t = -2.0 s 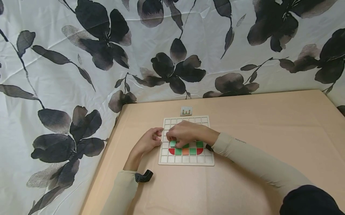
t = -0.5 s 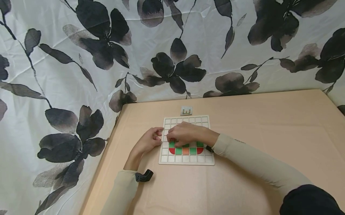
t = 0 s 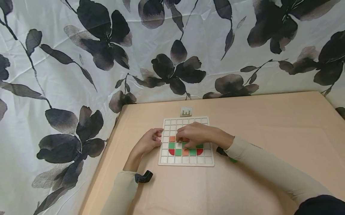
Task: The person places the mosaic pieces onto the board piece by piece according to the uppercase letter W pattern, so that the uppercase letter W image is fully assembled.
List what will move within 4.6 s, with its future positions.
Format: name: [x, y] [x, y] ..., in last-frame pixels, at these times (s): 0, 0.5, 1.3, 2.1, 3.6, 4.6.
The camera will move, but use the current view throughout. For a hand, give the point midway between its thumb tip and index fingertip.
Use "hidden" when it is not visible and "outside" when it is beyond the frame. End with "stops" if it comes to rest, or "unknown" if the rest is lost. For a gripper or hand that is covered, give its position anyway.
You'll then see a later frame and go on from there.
green square mosaic tile: [233, 160] [233, 160] [233, 160] [233, 160] [232, 156] [232, 153]
right hand: [180, 146] [193, 145] [213, 144] [228, 152] [233, 158] [233, 155]

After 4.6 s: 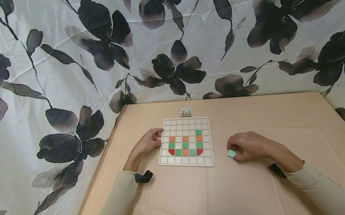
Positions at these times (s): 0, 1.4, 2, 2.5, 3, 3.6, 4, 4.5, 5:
green square mosaic tile: [232, 153] [228, 147] [222, 142] [216, 140] [210, 138] [200, 136] [194, 134] [186, 135] [180, 134]
right hand: [233, 156] [229, 148] [223, 144] [217, 141] [210, 138] [199, 137] [192, 136] [186, 135] [179, 134]

